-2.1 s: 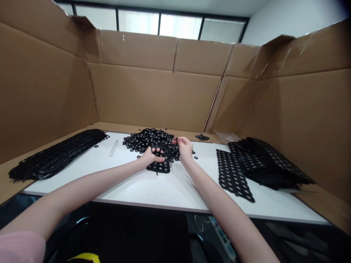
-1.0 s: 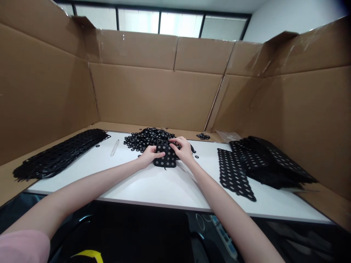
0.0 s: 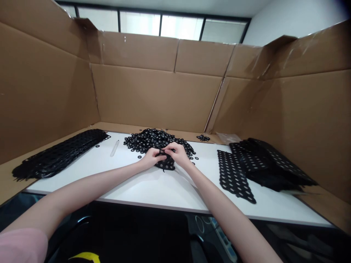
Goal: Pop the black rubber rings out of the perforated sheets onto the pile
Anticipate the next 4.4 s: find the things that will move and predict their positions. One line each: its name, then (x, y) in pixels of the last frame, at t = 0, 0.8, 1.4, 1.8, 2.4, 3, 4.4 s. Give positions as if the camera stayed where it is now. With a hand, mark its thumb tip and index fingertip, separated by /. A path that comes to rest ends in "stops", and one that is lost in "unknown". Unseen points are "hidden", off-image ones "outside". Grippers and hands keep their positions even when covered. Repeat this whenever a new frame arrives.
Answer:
left hand: (167, 157)/(165, 161) (167, 159)/(167, 158) (167, 160)/(166, 156) stops
right hand: (166, 149)/(163, 151) (181, 137)/(177, 142) (176, 146)/(173, 143) (175, 144)/(172, 143) (174, 144)/(171, 143) (166, 153)/(166, 146) (166, 150)/(162, 154)

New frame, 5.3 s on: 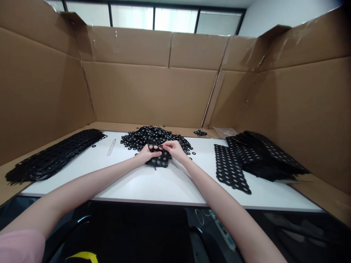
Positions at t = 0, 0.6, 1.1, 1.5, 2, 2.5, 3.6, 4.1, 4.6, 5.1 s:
left hand: (163, 153)/(159, 150) (163, 154)/(156, 150) (162, 152)/(158, 149) (163, 152)/(161, 149) (162, 152)/(159, 149) (163, 152)/(161, 149) (163, 154)/(162, 150) (163, 153)/(162, 155) (164, 152)/(155, 158) (164, 153)/(158, 158)
right hand: (163, 146)/(160, 149) (171, 139)/(167, 142) (170, 141)/(166, 139) (169, 140)/(167, 144) (175, 141)/(172, 138) (177, 140)/(173, 135) (166, 142)/(164, 143) (158, 148)/(156, 146) (160, 146)/(158, 151) (161, 143)/(160, 149)

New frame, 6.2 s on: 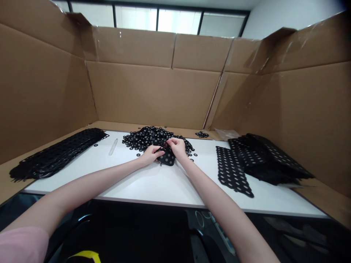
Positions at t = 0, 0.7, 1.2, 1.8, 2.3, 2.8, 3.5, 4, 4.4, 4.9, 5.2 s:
left hand: (167, 153)/(163, 156) (168, 161)/(168, 158) (166, 154)/(165, 153) stops
right hand: (168, 140)/(166, 144) (170, 144)/(167, 143) (165, 149)/(164, 146) (164, 149)/(161, 150) (163, 148)/(161, 151) (165, 148)/(163, 150) (168, 144)/(166, 146) (169, 140)/(166, 142) (169, 141)/(166, 142) (175, 140)/(172, 138) (175, 138)/(172, 136)

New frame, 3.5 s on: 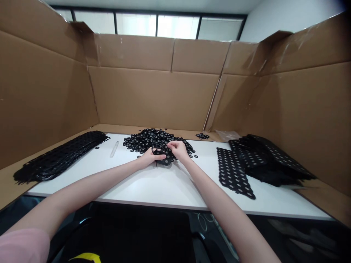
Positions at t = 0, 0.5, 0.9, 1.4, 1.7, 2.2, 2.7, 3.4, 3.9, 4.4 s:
left hand: (166, 157)/(166, 156) (166, 156)/(164, 155) (166, 156)/(162, 156) (167, 158)/(167, 156) (167, 157)/(166, 155) (166, 155)/(163, 156) (166, 155)/(164, 161) (167, 157)/(163, 165) stops
right hand: (168, 145)/(167, 148) (170, 142)/(167, 144) (170, 143)/(167, 144) (176, 141)/(173, 140) (175, 139)/(173, 138) (168, 144)/(169, 143) (162, 149)/(159, 149) (162, 149)/(162, 153) (165, 149)/(163, 153) (184, 137)/(179, 142)

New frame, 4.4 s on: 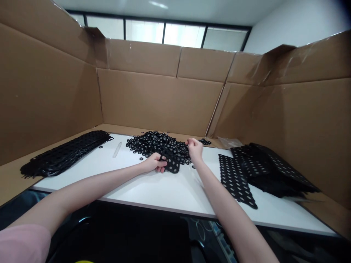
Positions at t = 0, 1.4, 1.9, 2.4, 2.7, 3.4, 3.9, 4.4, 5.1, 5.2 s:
left hand: (170, 163)/(163, 169) (167, 156)/(164, 157) (169, 162)/(165, 163) (169, 160)/(165, 168) (169, 160)/(165, 168) (169, 159)/(162, 169) (168, 158)/(162, 167) (168, 158)/(164, 164) (168, 157)/(168, 157) (168, 157)/(168, 158)
right hand: (186, 142)/(181, 147) (178, 151)/(174, 145) (165, 155)/(165, 153) (166, 153)/(166, 158) (167, 151)/(167, 158) (167, 152)/(172, 159) (170, 148)/(170, 153) (182, 144)/(179, 144) (170, 148)/(168, 147) (168, 151)/(167, 148)

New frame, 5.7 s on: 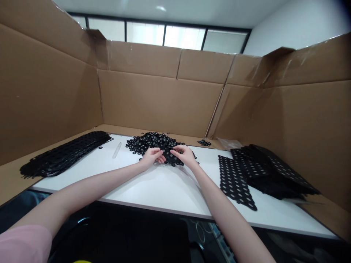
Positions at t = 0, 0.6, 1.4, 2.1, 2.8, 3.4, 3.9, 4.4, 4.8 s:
left hand: (165, 150)/(163, 156) (164, 151)/(161, 158) (165, 154)/(160, 160) (167, 154)/(165, 162) (166, 159)/(163, 165) (163, 162)/(162, 166) (164, 160)/(164, 165) (164, 159)/(164, 164) (160, 155)/(160, 161)
right hand: (171, 151)/(172, 150) (165, 152)/(163, 149) (162, 156)/(162, 154) (167, 156)/(164, 152) (167, 159)/(163, 158) (166, 161)/(162, 160) (166, 158)/(162, 158) (166, 158)/(165, 160) (181, 147)/(179, 149)

